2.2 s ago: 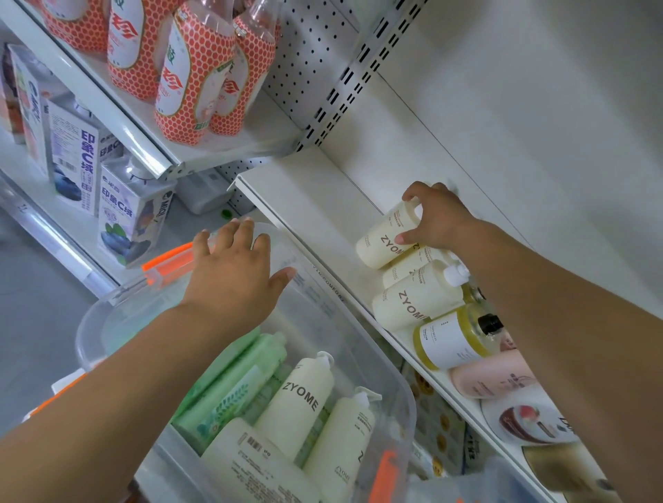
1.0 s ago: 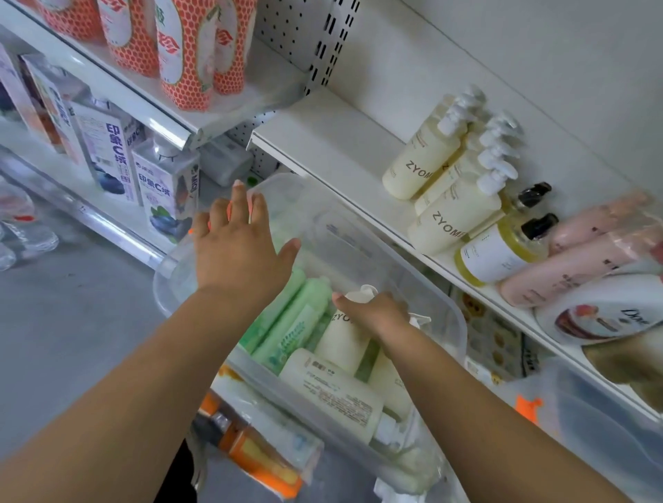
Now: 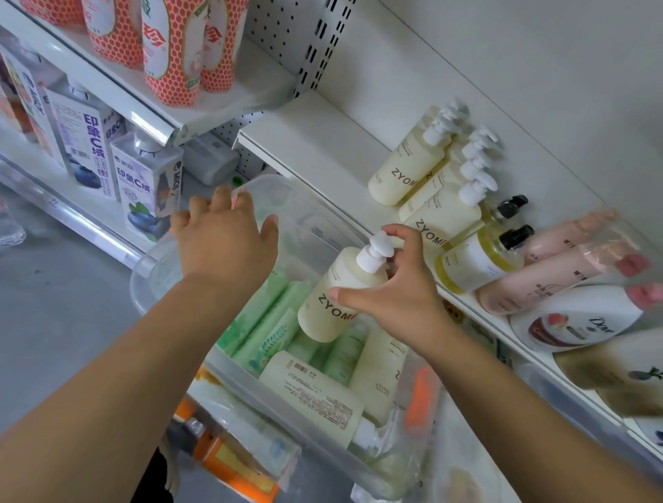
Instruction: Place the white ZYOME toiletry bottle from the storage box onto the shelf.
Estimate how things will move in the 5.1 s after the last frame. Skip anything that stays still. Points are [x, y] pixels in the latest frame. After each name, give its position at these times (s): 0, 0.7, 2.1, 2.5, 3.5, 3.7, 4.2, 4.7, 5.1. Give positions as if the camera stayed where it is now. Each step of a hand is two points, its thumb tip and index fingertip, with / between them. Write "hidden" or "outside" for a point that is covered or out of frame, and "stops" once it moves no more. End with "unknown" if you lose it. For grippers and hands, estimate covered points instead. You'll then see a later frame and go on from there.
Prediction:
white ZYOME pump bottle: [342, 294] [397, 174] [403, 187] stops
white ZYOME pump bottle: [312, 398] [312, 398] [312, 398] [312, 389] [351, 288] [364, 274] [360, 239] [367, 127] [373, 138]
left hand: [269, 217]/[237, 197] [275, 208]/[236, 202] [289, 219]/[246, 194] [261, 249]/[211, 200] [354, 287]/[335, 268] [362, 310]/[354, 254] [340, 195]/[332, 202] [288, 161]/[264, 182] [303, 177]/[272, 186]
right hand: [332, 293]/[380, 230] [386, 171]/[426, 106] [381, 229]/[404, 193] [323, 368]/[344, 395] [391, 280]/[394, 251] [431, 244]/[411, 256] [400, 213]/[424, 201] [362, 95]/[393, 70] [367, 119]/[378, 91]

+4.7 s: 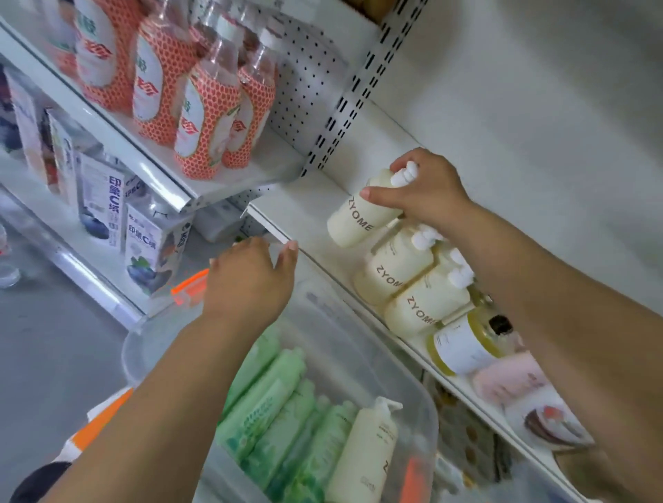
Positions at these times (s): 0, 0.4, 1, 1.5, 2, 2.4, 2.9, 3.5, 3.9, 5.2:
white ZYOME pump bottle: [366, 211] [370, 218] [366, 223] [380, 214] stops
white ZYOME pump bottle: [364, 456] [364, 456] [364, 456] [364, 456] [369, 470] [360, 473] [331, 458] [321, 318] [346, 232] [361, 240]
left hand: [292, 238]/[267, 253] [304, 253]/[274, 256] [305, 261]/[273, 260] [303, 295]/[243, 266] [278, 337]/[207, 271] [271, 338]/[205, 273] [270, 331]/[206, 271] [276, 271]/[262, 269] [253, 266]/[225, 276] [263, 269]/[222, 270]
right hand: [362, 188]/[390, 168] [366, 204]/[377, 181] [365, 204]/[381, 179] [367, 319]/[371, 315] [367, 406]/[386, 411] [335, 420]/[366, 410] [291, 426]/[324, 415] [323, 311]/[346, 288] [346, 208]/[375, 204] [357, 229]/[374, 202]

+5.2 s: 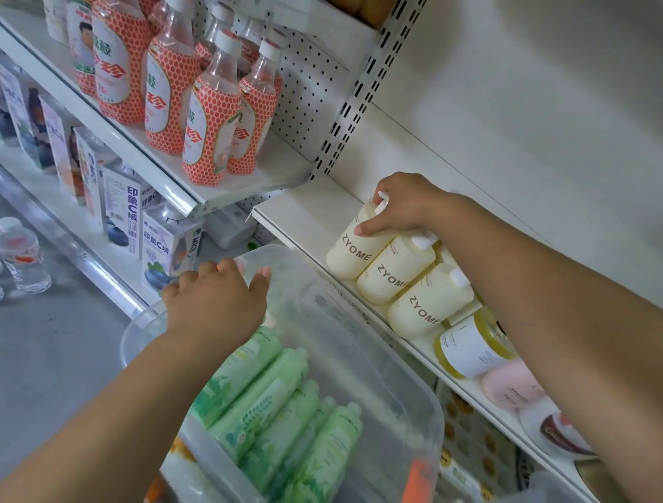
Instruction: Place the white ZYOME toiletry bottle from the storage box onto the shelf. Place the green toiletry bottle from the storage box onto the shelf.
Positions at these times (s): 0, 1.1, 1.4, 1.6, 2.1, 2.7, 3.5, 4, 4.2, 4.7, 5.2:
green toiletry bottle: [259, 403] [258, 409] [253, 410] [251, 411] [294, 331] [334, 165] [348, 158] stops
left hand: [261, 268]/[224, 270] [233, 280]/[192, 274] [214, 277]/[188, 299] [208, 278]/[183, 301] [195, 253]/[167, 293] [209, 219]/[204, 260] [254, 208]/[246, 237] [253, 209]/[244, 241] [247, 200]/[239, 236] [252, 229]/[236, 239] [227, 281]/[190, 276]
right hand: [356, 229]/[374, 202] [285, 347]/[301, 372] [263, 358]/[293, 367] [263, 361]/[299, 368] [298, 309]/[315, 295] [332, 138]/[355, 133] [338, 126]/[375, 120] [338, 136]/[376, 130] [337, 123]/[378, 128] [342, 143]/[358, 150] [266, 398]/[272, 404]

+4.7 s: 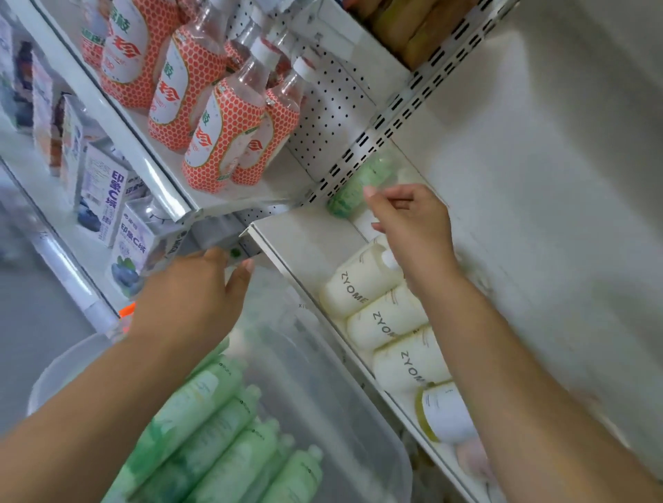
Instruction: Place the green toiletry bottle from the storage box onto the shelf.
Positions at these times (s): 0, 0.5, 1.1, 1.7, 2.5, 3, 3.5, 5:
green toiletry bottle: [179, 423] [179, 423] [171, 412] [227, 366] [360, 300] [399, 191] [376, 206] [376, 213]
left hand: [250, 257]/[229, 261] [211, 312]/[168, 297] [172, 300]/[163, 290] [214, 287]/[206, 277] [307, 334]/[323, 304] [257, 273]/[226, 261] [274, 279]/[243, 279] [241, 319]/[200, 278]
right hand: [367, 185]/[380, 194] [226, 450]/[231, 455] [167, 395]/[171, 409] [223, 380]/[233, 354] [403, 286]/[405, 255] [413, 169]/[424, 172] [379, 194]/[395, 192] [302, 367]/[318, 379]

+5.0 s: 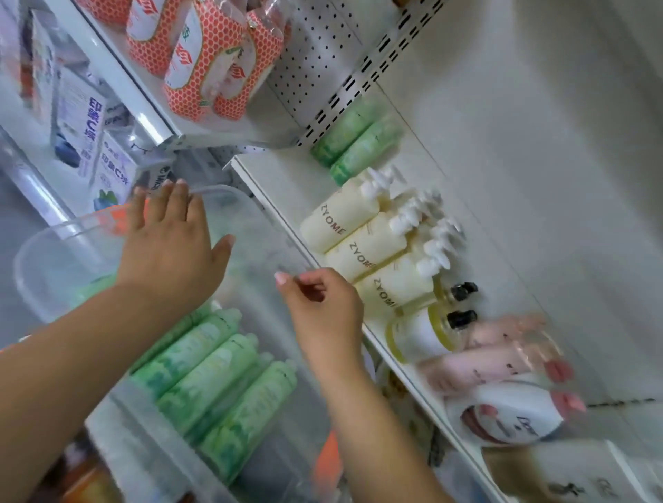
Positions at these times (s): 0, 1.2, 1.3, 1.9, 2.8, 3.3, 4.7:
green toiletry bottle: [250, 418] [263, 375] [270, 367] [315, 178] [333, 137] [332, 136] [337, 134]
left hand: [224, 235]/[183, 196] [226, 237]/[190, 189] [231, 229]/[192, 186] [227, 161]/[204, 191] [266, 180]/[260, 183] [266, 183]/[261, 173] [231, 239]/[189, 186]
right hand: [279, 274]/[294, 285] [249, 348]/[277, 336] [252, 347]/[293, 327] [310, 158]/[356, 146] [327, 112]/[367, 105] [327, 109]/[358, 112] [243, 314]/[255, 313]

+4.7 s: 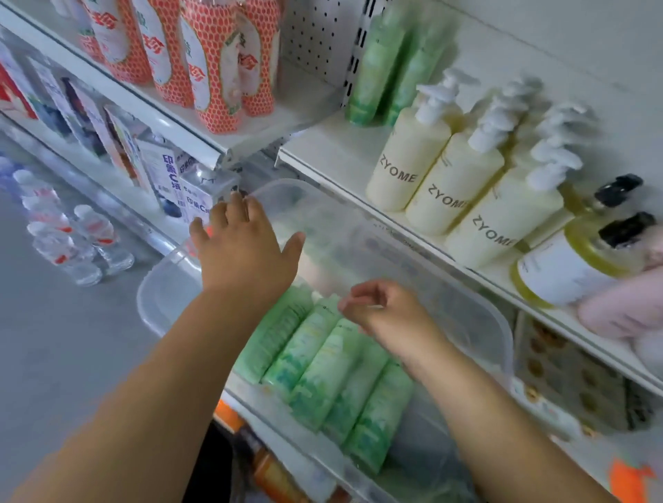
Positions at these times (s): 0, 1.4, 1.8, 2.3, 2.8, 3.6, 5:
green toiletry bottle: [327, 373] [334, 316] [319, 200] [333, 89] [368, 98] [390, 91] [403, 90]
green toiletry bottle: [302, 347] [302, 347] [302, 347] [302, 347] [302, 347] [302, 347] [319, 365]
left hand: [298, 229]/[245, 194] [284, 213]/[252, 186] [237, 178]/[238, 202] [263, 172]/[256, 196] [286, 168]/[277, 190] [292, 175]/[276, 191] [300, 252]/[253, 192]
right hand: [335, 300]/[348, 295] [321, 294]/[356, 247] [312, 201]/[359, 133] [323, 75]/[357, 22] [363, 81]/[391, 35] [388, 85]/[420, 25] [320, 309]/[357, 300]

